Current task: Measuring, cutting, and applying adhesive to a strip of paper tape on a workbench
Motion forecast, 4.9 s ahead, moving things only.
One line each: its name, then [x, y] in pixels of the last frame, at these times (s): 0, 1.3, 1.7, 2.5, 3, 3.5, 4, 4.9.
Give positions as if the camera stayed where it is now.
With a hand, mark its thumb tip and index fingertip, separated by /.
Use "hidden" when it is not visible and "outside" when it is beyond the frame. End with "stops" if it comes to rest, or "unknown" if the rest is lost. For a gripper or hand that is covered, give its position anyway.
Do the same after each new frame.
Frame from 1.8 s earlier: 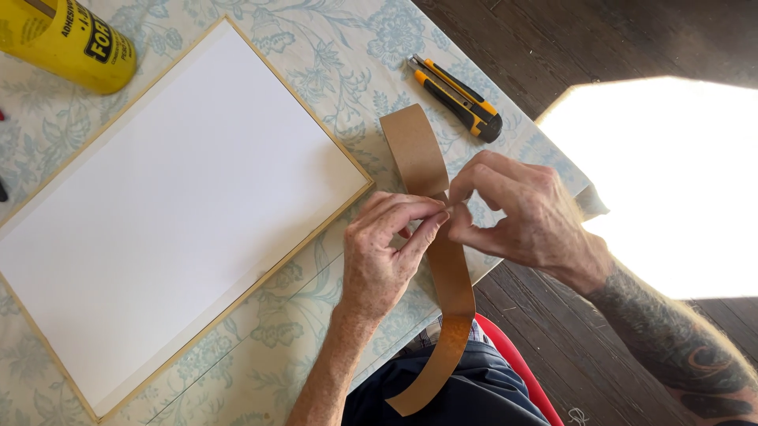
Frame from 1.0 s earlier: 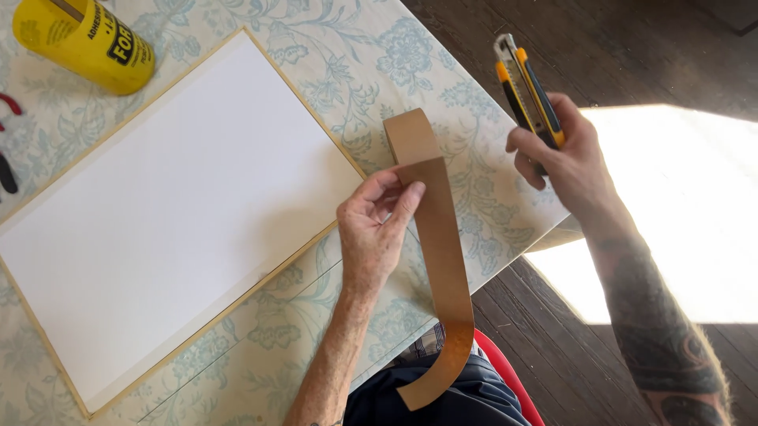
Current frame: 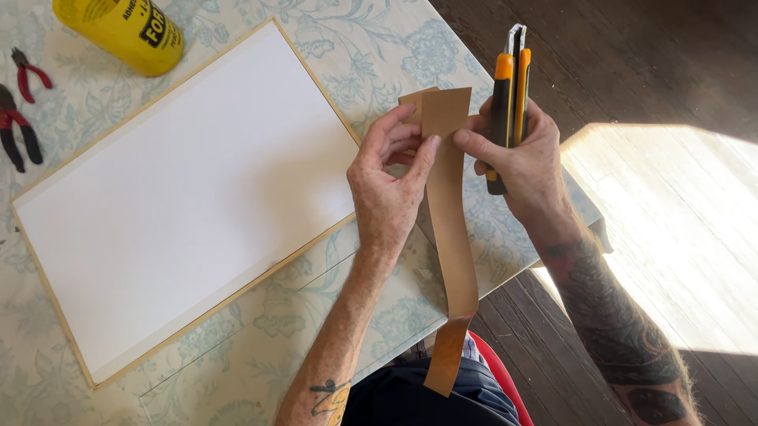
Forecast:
brown paper tape strip: [455, 251] [448, 248] [451, 258] [447, 257] [440, 249] [441, 268] [442, 271] [440, 277]
black and orange utility knife: [508, 109] [495, 182] [503, 200] stops
left hand: [434, 137]/[412, 107] [422, 136]/[412, 122] [435, 142]/[428, 130] [437, 144]/[425, 125] [417, 132]/[403, 115] [420, 162]/[411, 146] [420, 164]/[407, 146] [421, 152]/[413, 132]
right hand: [452, 134]/[481, 117] [486, 193]/[501, 153] [461, 109]/[452, 103] [459, 121]/[460, 114] [439, 124]/[421, 93] [441, 141]/[445, 138] [438, 141]/[443, 141] [436, 158]/[446, 156]

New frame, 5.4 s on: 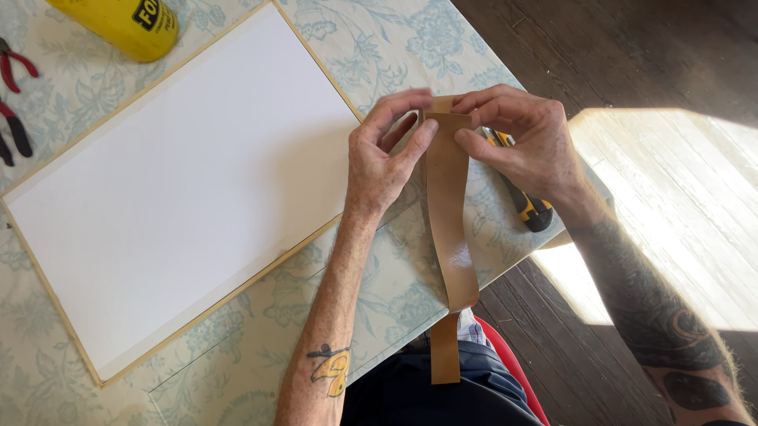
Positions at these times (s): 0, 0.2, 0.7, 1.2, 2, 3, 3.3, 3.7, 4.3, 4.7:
roll of brown paper tape: [444, 109] [444, 109] [432, 132] [427, 132] [431, 126] stops
left hand: [438, 122]/[433, 97] [439, 136]/[433, 107] [445, 164]/[426, 128] [443, 164]/[432, 138] [409, 156]/[433, 128] [417, 159]/[434, 133] [419, 170]/[431, 126] [432, 166]/[434, 137] stops
right hand: [454, 135]/[462, 131] [453, 142]/[462, 134] [449, 162]/[458, 131] [446, 158]/[451, 122] [451, 151]/[448, 125] [446, 158]/[448, 131] [446, 160]/[448, 133] [448, 159]/[448, 134] [454, 138]/[444, 133] [468, 149]/[454, 140]

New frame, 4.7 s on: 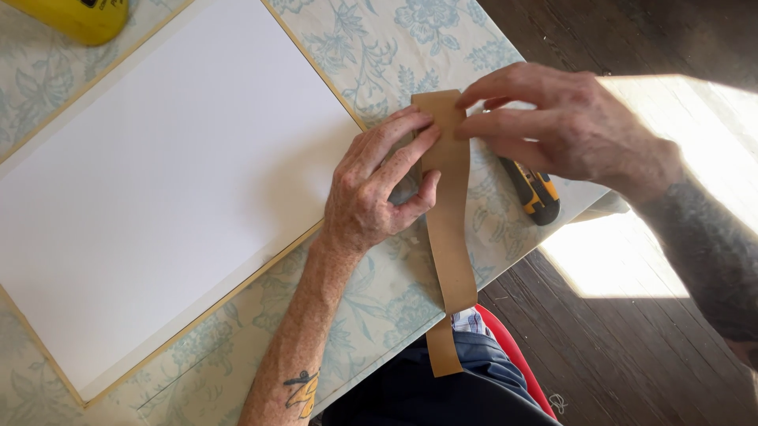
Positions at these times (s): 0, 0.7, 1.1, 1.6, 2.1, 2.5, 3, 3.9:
brown paper tape strip: [451, 253] [453, 259] [464, 262] [470, 274] [464, 273] [468, 274] [462, 279] [474, 274]
black and orange utility knife: [528, 176] [528, 176] [528, 176] [528, 176] [528, 176] [528, 176] [528, 171] [593, 142]
left hand: [433, 165]/[436, 130] [355, 126]/[359, 113] [446, 171]/[427, 131] [451, 162]/[435, 143] [443, 145]/[428, 128] [448, 148]/[436, 134] [449, 160]/[436, 147] [435, 167]/[430, 154]
right hand: [478, 141]/[461, 132] [458, 137]/[455, 131] [459, 158]/[458, 104] [469, 128]/[466, 117] [476, 131]/[486, 98] [478, 131]/[476, 101] [489, 140]/[490, 137] [582, 171]/[592, 147]

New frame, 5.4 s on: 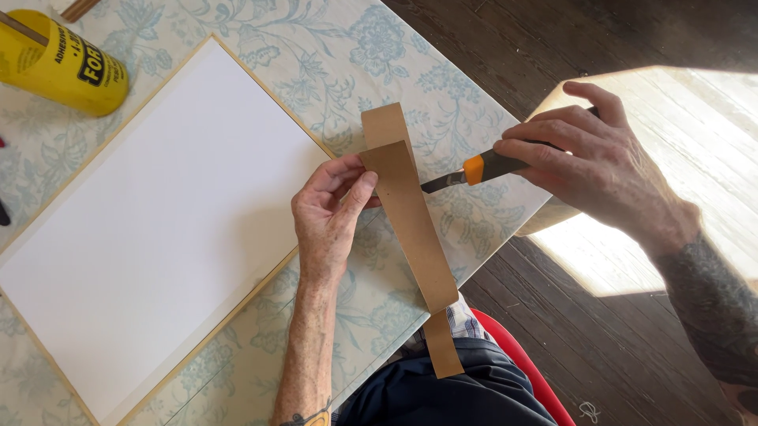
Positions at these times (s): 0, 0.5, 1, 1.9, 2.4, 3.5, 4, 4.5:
brown paper tape strip: [431, 263] [424, 268] [418, 273] [412, 277] [408, 278] [405, 281] [419, 266] [346, 262]
black and orange utility knife: [521, 156] [497, 121] [487, 114] [498, 116] [494, 111] [531, 78] [476, 166] [428, 126]
left hand: [370, 177]/[368, 162] [393, 185]/[387, 158] [396, 186]/[389, 164] [401, 190]/[392, 155] [401, 195]/[386, 149] [403, 196]/[390, 149] [382, 167]/[378, 148] [244, 221]/[241, 185]
right hand: [515, 169]/[500, 145] [486, 124]/[468, 106] [477, 129]/[460, 108] [477, 124]/[458, 115] [460, 121]/[443, 112] [500, 99]/[485, 67] [452, 186]/[451, 127] [401, 143]/[359, 93]

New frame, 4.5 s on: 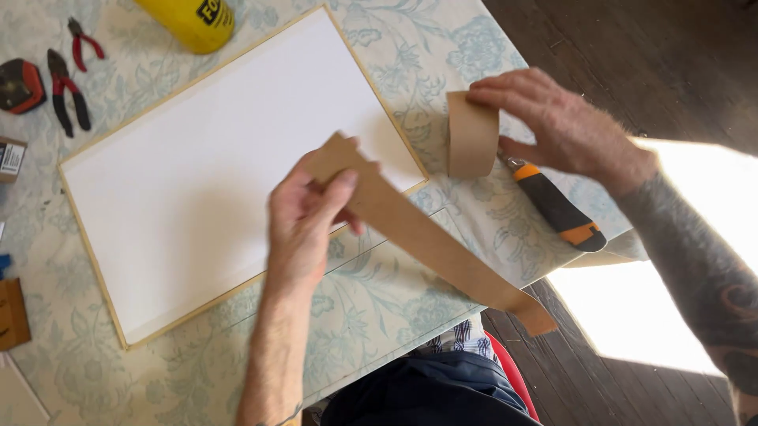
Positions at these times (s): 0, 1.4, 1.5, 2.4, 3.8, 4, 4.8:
brown paper tape strip: [432, 243] [330, 331] [318, 329] [340, 323] [327, 334] stops
roll of brown paper tape: [473, 134] [451, 92] [451, 92] [451, 92] [451, 92] [451, 92] hidden
yellow plastic cup: [189, 19] hidden hidden hidden outside [147, 27] outside
left hand: [351, 178]/[351, 145] [146, 373]/[140, 351] [133, 391]/[122, 371] outside/[154, 425] outside [167, 28]/[81, 8] outside
right hand: [493, 148]/[472, 90] [494, 179]/[479, 135] [496, 246]/[489, 224] [468, 260]/[468, 234] [292, 132]/[286, 120] [263, 108]/[262, 87] outside

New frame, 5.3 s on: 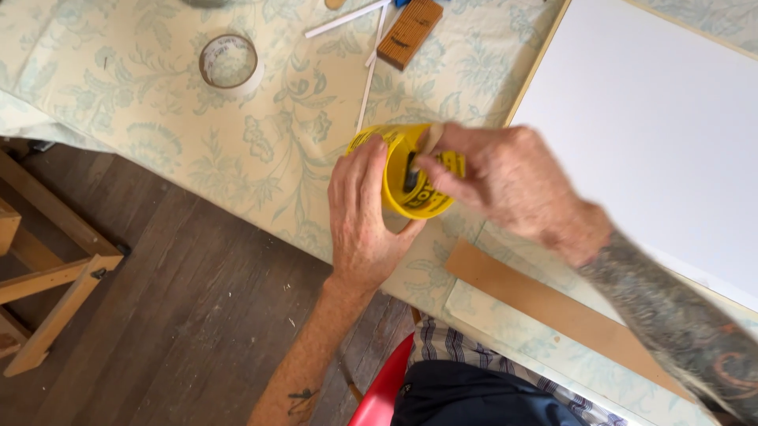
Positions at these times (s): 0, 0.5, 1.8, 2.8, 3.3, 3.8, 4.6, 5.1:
brown paper tape strip: [586, 331] [586, 331] [637, 348] [611, 337] [590, 332] [573, 324] [582, 325] [613, 337]
yellow plastic cup: [412, 170] [410, 168] [345, 143] stops
foam brush with wooden handle: [423, 154] [411, 140] [572, 300] [629, 336] [698, 377] outside outside [587, 315]
left hand: [430, 202]/[378, 149] [425, 191]/[374, 147] [467, 257]/[463, 233] [456, 252]/[455, 234] [448, 249]/[446, 231] [443, 244]/[442, 231] [445, 248]/[442, 233] [448, 247]/[445, 231]
right hand: [423, 167]/[427, 162] [411, 149]/[432, 144] [569, 310]/[581, 293] [630, 342]/[642, 333] [693, 380]/[716, 376] outside outside [583, 326]/[583, 305]

